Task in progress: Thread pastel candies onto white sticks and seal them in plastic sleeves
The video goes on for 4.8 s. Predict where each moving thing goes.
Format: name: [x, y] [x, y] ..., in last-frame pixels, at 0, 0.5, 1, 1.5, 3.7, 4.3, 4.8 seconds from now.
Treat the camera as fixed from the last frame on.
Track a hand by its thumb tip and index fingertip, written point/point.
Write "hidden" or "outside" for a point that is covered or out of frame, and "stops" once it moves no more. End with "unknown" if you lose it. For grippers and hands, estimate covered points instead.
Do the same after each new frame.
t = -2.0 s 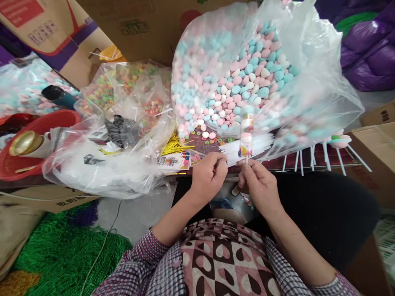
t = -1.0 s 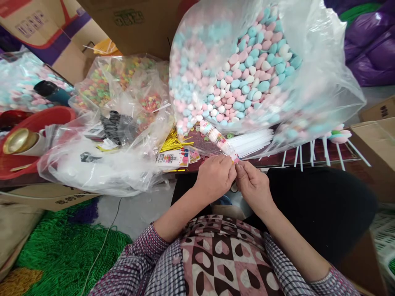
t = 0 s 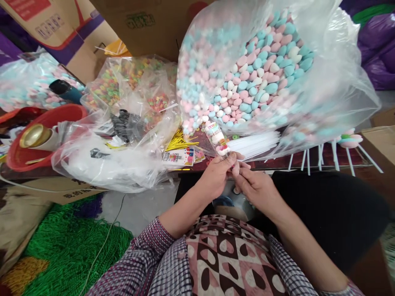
candy skewer in printed plastic sleeve: [220, 143] [263, 171] [240, 158] [159, 143] [197, 138] [183, 138] [192, 139]
gold twist tie: hidden hidden hidden hidden [205, 149] [198, 141] [198, 149]
left hand: [238, 149]/[241, 160] [272, 195]/[262, 209] [241, 175]/[242, 185] [163, 144]/[170, 154] [200, 146]/[200, 154] [188, 141]/[191, 149] unknown
right hand: [235, 174]/[236, 187] [260, 170]/[243, 156] [236, 163]/[236, 154] [192, 142]/[192, 144] [211, 150]/[212, 156] [207, 140]/[211, 150] [200, 150]/[202, 154]

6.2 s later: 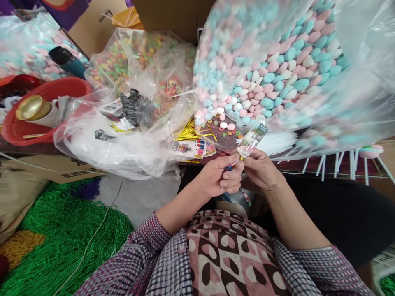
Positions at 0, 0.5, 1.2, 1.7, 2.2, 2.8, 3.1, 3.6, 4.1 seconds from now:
candy skewer in printed plastic sleeve: [248, 145] [248, 140] [244, 136] [240, 137] [244, 138] [243, 142] [242, 142] [257, 141] [245, 166]
gold twist tie: [241, 157] [241, 153] [238, 148] [239, 150] [240, 152] [239, 153] [240, 152] [247, 152] [262, 146]
left hand: [241, 155]/[239, 169] [238, 152]/[242, 166] [240, 144]/[235, 157] [239, 143]/[232, 154] [242, 147]/[236, 158] [244, 147]/[236, 160] [244, 147]/[237, 159] [249, 155]/[251, 151] [241, 138]/[240, 117]
right hand: [241, 159]/[237, 151] [242, 153]/[240, 154] [241, 151]/[239, 155] [246, 155]/[245, 147] [243, 155]/[241, 158] [242, 159]/[237, 153] [245, 154]/[241, 155] [248, 150]/[249, 156] [262, 147]/[264, 159]

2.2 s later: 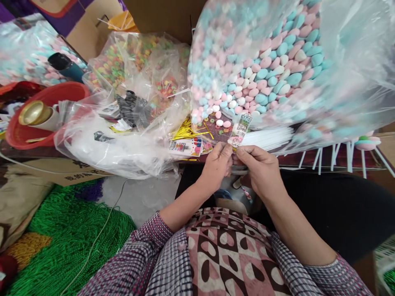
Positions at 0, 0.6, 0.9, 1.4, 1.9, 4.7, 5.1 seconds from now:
candy skewer in printed plastic sleeve: [238, 135] [238, 139] [236, 139] [251, 137] [237, 161] hidden hidden
gold twist tie: [235, 148] [234, 150] [234, 149] [242, 148] [253, 141] hidden hidden
left hand: [235, 143]/[231, 154] [238, 144]/[231, 156] [238, 143]/[232, 155] [242, 151]/[245, 147] [231, 133]/[230, 113] [190, 145]/[189, 144] [192, 143]/[189, 144]
right hand: [237, 151]/[236, 154] [237, 155]/[232, 150] [240, 151]/[236, 151] [242, 146]/[244, 152] [253, 142]/[256, 154] [299, 158]/[301, 154] [237, 156]/[235, 155]

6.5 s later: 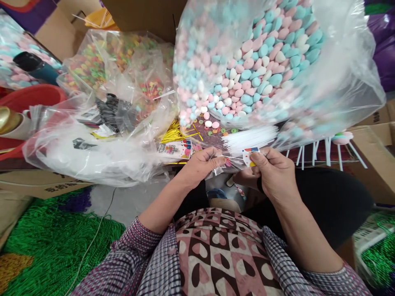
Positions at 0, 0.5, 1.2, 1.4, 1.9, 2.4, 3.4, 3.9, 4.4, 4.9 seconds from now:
clear printed plastic sleeve: [236, 161] [241, 159] [240, 164] [238, 164] [238, 162] [239, 158] [245, 162] [248, 160] [246, 167] [244, 166]
left hand: [228, 159]/[222, 164] [231, 156]/[226, 160] [230, 153]/[226, 163] [231, 153]/[226, 163] [232, 156]/[229, 161] [235, 153]/[229, 157] [234, 154]/[229, 164] [238, 156]/[231, 164] [239, 163]/[237, 160] [239, 166]/[238, 164]
right hand: [252, 152]/[256, 162] [243, 157]/[243, 164] [251, 153]/[249, 162] [247, 156]/[247, 151] [243, 159]/[241, 156] [246, 155]/[241, 157] [259, 156]/[257, 164] [266, 155]/[265, 152] [264, 157]/[258, 151] [258, 159]/[254, 159]

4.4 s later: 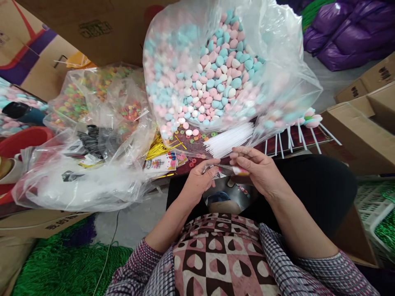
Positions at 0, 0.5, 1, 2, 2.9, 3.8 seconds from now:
clear printed plastic sleeve: [226, 169] [225, 168] [227, 171] [224, 170] [219, 165] [223, 153]
left hand: [219, 166]/[220, 163] [220, 169]/[221, 166] [218, 165]/[215, 177] [213, 164]/[212, 175] [208, 161]/[208, 172] [211, 150]/[209, 165]
right hand: [237, 157]/[235, 151] [235, 159]/[234, 159] [233, 158]/[235, 170] [234, 157]/[236, 168] [229, 174]/[220, 172] [259, 151]/[245, 146]

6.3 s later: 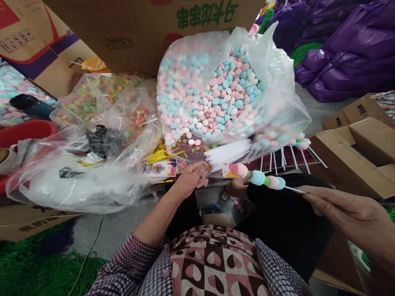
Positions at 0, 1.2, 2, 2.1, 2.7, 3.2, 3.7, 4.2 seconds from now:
clear printed plastic sleeve: [218, 171] [214, 169] [201, 149] [200, 150] [192, 141] [193, 136] [189, 142] [194, 148]
pink, blue and green candy skewer: [260, 178] [241, 178] [215, 160] [213, 161] [209, 162] [206, 152] [202, 160] [207, 162]
left hand: [208, 163]/[205, 175] [195, 154]/[210, 153] [211, 139]/[210, 149] [213, 141]/[212, 152] [204, 143]/[213, 142] [213, 150]/[219, 158] [196, 139]/[204, 142] [207, 149]/[212, 155]
right hand: [304, 197]/[294, 190] [278, 198]/[272, 197] [239, 187]/[233, 186] [234, 185]/[228, 188] [227, 186]/[222, 191] [222, 182]/[217, 181] [222, 184]/[218, 187] [223, 184]/[218, 184]

